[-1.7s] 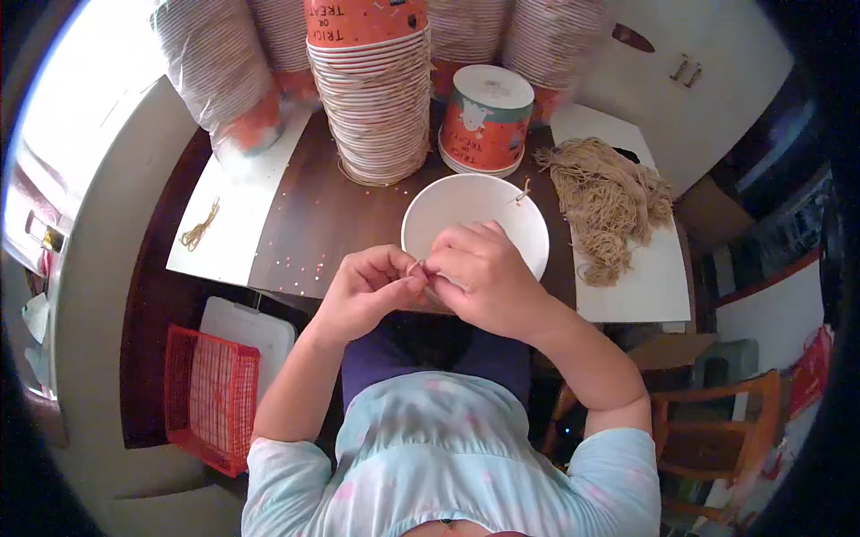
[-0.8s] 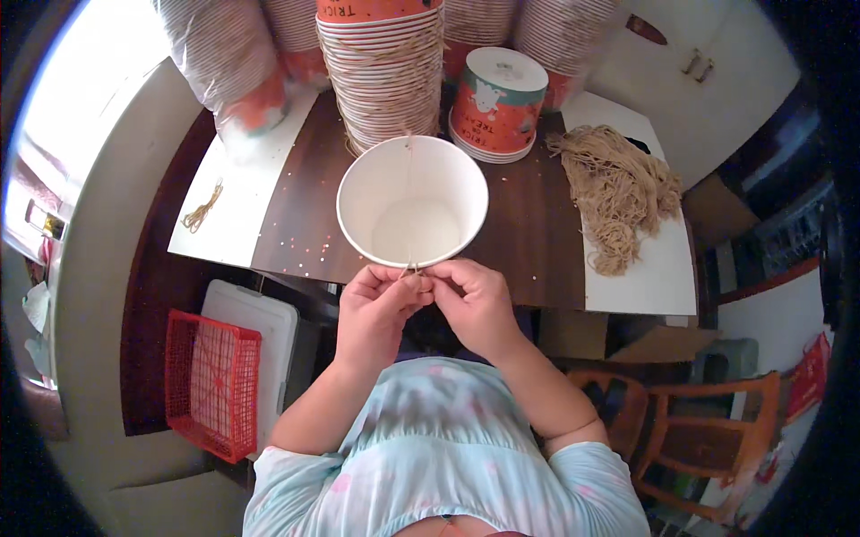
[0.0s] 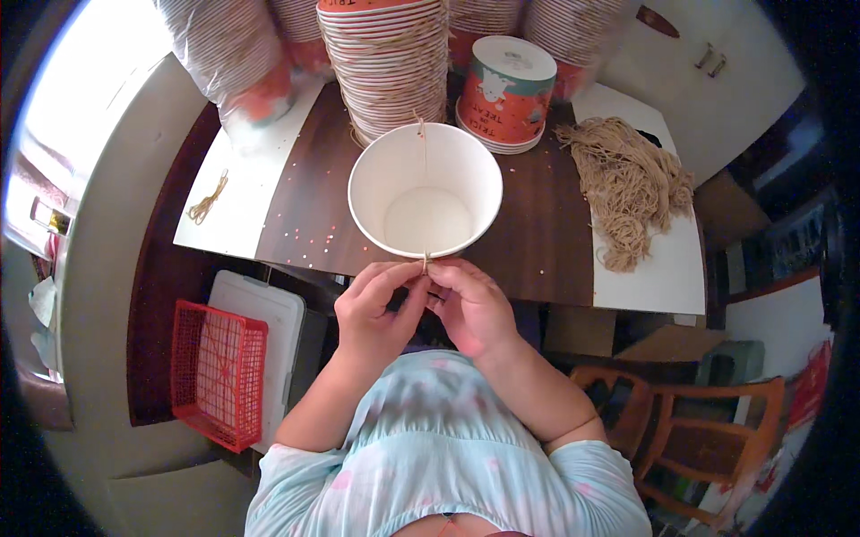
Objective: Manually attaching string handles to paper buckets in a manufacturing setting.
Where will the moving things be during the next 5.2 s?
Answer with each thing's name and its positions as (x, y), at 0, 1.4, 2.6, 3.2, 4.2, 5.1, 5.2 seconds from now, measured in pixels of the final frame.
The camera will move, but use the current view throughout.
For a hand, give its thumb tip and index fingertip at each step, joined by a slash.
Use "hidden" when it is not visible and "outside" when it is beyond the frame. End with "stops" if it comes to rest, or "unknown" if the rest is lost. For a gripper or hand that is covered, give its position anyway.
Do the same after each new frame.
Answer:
orange Halloween paper bucket: (426, 195) (421, 193) hidden outside outside stops
tan twine handle: (426, 256) (415, 204) hidden hidden hidden hidden hidden
orange Halloween paper bucket: (507, 91) (507, 91) (507, 91) (507, 91) (535, 52) (487, 205) (480, 192)
left hand: (419, 280)/(419, 265) (419, 269)/(417, 271) outside outside (488, 144)/(489, 149) (470, 245)/(432, 251) (475, 237)/(436, 243)

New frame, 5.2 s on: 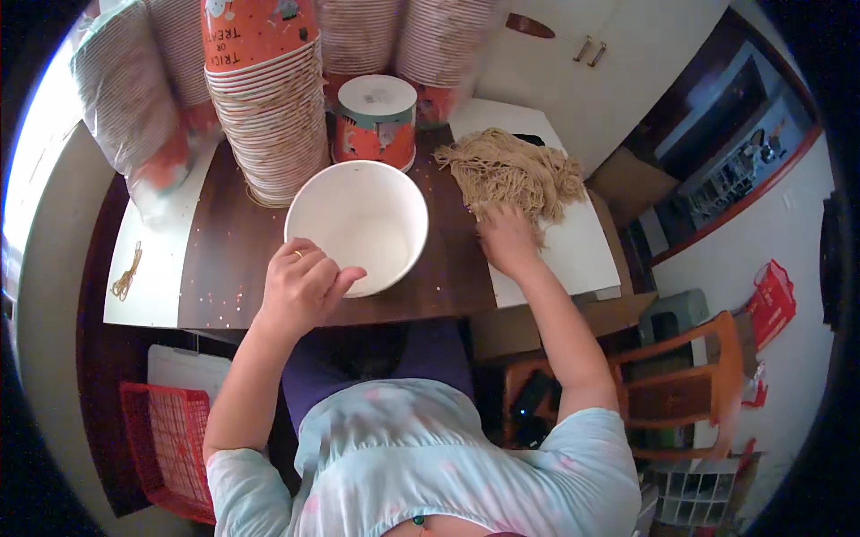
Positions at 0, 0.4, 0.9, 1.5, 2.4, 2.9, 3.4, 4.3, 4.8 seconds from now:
orange Halloween paper bucket: (357, 230) (338, 236) (338, 236) (338, 236) (338, 236) (338, 236) (338, 236) (338, 236) (377, 257)
tan twine handle: hidden (492, 146) (444, 125) (449, 174) (475, 305) (425, 336) (380, 370) (397, 335) (402, 272)
left hand: (362, 272)/(327, 284) (357, 236)/(347, 226) (450, 186)/(455, 186) (426, 259)/(418, 206) (422, 344)/(418, 347) (358, 362)/(365, 368) (365, 351)/(374, 361) (340, 303)/(342, 289) (314, 241)/(317, 220)
right hand: (482, 236)/(480, 222) (494, 131)/(493, 136) (448, 66)/(446, 73) (479, 134)/(462, 144) (541, 258)/(547, 254) (484, 322)/(485, 297) (381, 349)/(375, 339) (396, 288)/(396, 283) (365, 223)/(369, 225)

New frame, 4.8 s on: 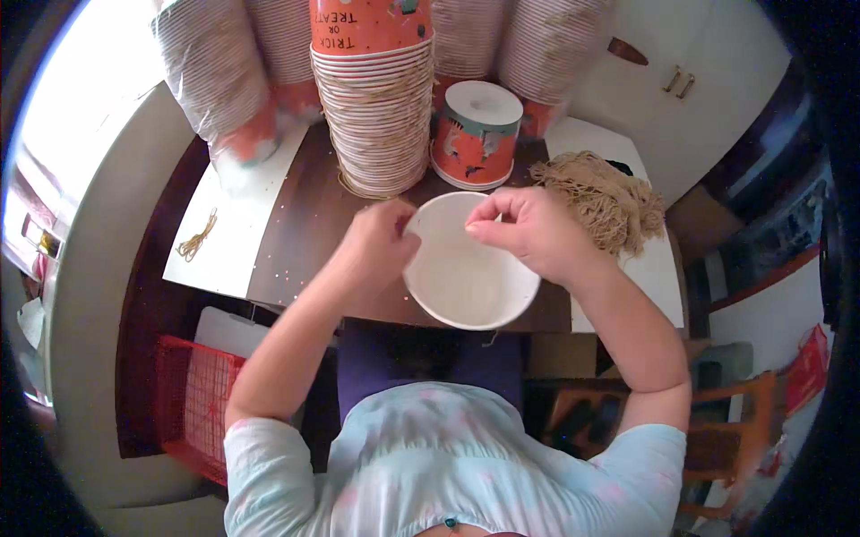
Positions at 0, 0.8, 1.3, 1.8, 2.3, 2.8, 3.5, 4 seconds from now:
orange Halloween paper bucket: (472, 262) (475, 287) (480, 253) (475, 252) (474, 253) (455, 244) (433, 236) (416, 239)
tan twine handle: (500, 282) (519, 257) (529, 244) (425, 270) (420, 285) (411, 300) (401, 289) (417, 318)
left hand: (412, 236)/(416, 215) (400, 261)/(410, 253) (406, 271)/(410, 266) (368, 280)/(369, 283) (410, 297)/(408, 270) (386, 323)/(387, 325) (379, 305)/(384, 300) (400, 323)/(411, 311)
right hand: (472, 228)/(475, 230) (429, 259)/(433, 264) (423, 262)/(428, 268) (442, 299)/(441, 257) (445, 312)/(445, 286) (444, 312)/(446, 290) (438, 289)/(459, 295) (444, 300)/(451, 294)

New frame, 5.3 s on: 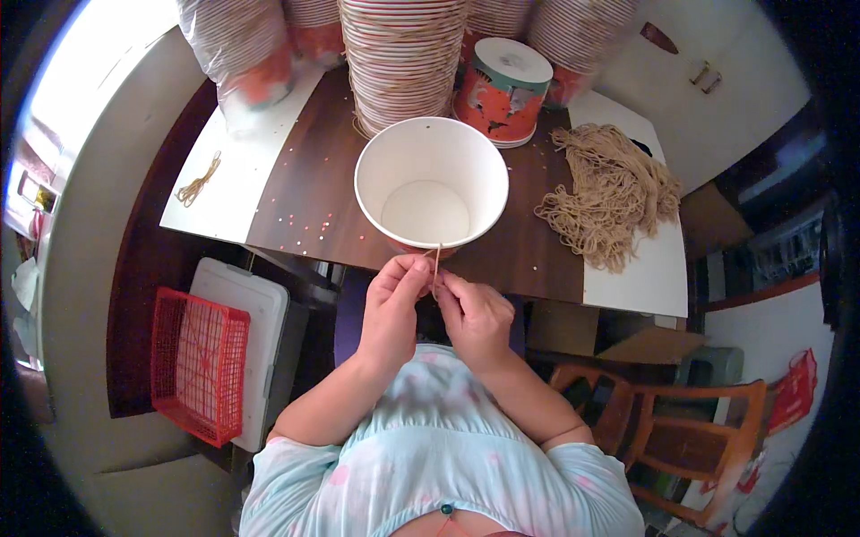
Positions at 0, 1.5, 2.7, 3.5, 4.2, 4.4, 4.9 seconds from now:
orange Halloween paper bucket: (430, 188) (378, 200) (399, 231) (437, 196) (430, 199) stops
tan twine handle: (437, 268) hidden (384, 299) (414, 274) (413, 272) (410, 273) (399, 276)
left hand: (420, 262)/(430, 263) (377, 265)/(371, 255) (378, 296)/(371, 293) (403, 275)/(415, 272) (404, 275)/(404, 262) (403, 279)/(399, 268) (391, 285)/(390, 280)
right hand: (437, 289)/(443, 275) (391, 271)/(387, 259) (395, 310)/(385, 284) (429, 279)/(420, 264) (432, 274)/(427, 268) (428, 275)/(429, 268) (427, 280)/(419, 267)

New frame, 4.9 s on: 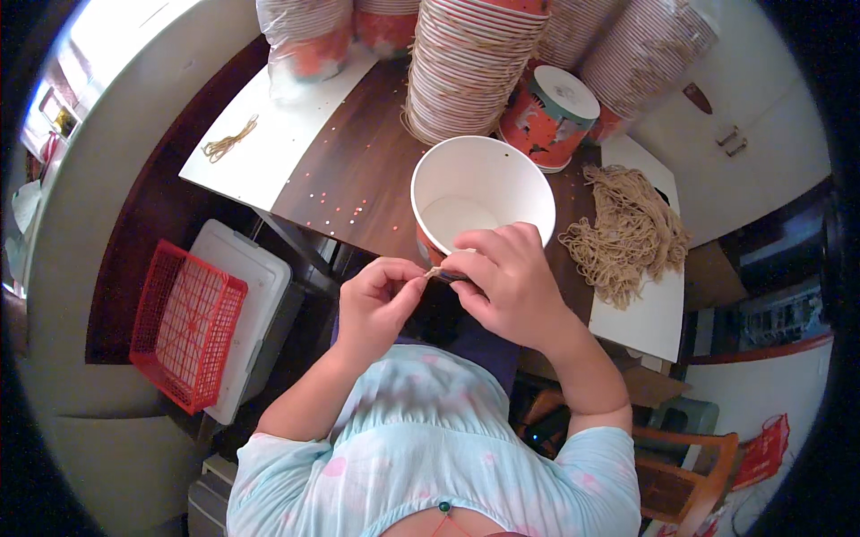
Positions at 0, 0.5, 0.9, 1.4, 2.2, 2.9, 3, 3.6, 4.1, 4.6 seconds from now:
orange Halloween paper bucket: (480, 203) (472, 211) (510, 203) (499, 191) (469, 188) (468, 199) (485, 203) (516, 203) stops
tan twine handle: (434, 273) (435, 277) (466, 261) (469, 255) (467, 266) (472, 283) (465, 269) (601, 323) (603, 321) (598, 326)
left hand: (422, 280)/(422, 276) (422, 286)/(425, 286) (449, 270)/(450, 275) (453, 263)/(452, 268) (449, 278)/(455, 283) (446, 312)/(449, 309) (428, 298)/(437, 280) (646, 479)/(674, 427) (630, 480)/(672, 396) (616, 501)/(671, 467)
right hand: (463, 281)/(459, 268) (458, 309)/(466, 293) (498, 261)/(510, 245) (485, 247)/(465, 242) (482, 258)/(484, 253) (498, 262)/(505, 256) (522, 261)/(528, 254) (557, 263)/(560, 255) (565, 259)/(565, 252) (583, 258)/(584, 235)

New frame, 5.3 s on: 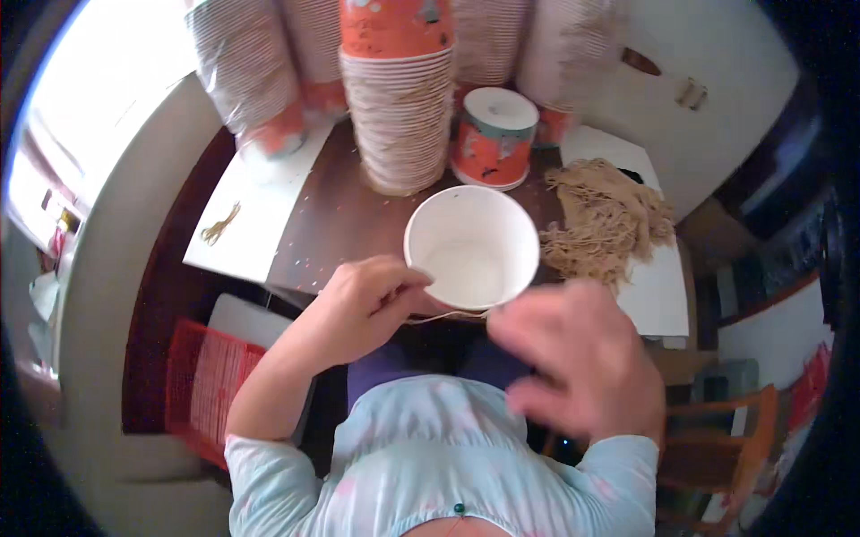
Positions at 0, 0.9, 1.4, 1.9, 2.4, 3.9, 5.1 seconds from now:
orange Halloween paper bucket: (470, 251) (470, 251) (470, 251) (470, 251) (470, 251) (470, 251) (493, 249)
tan twine handle: (441, 317) (476, 307) (442, 328) (497, 317) (478, 331) (457, 311) (553, 239)
left hand: (421, 297)/(426, 285) (479, 316)/(485, 289) (428, 273)/(458, 225) (430, 270)/(441, 233) (454, 290)/(464, 283) (453, 308)/(452, 316) (431, 243)/(435, 230)
right hand: (520, 388)/(505, 333) outside (378, 468)/(358, 437) (470, 280)/(468, 282) (463, 305)/(470, 225) (464, 317)/(469, 305) (463, 239)/(460, 237)

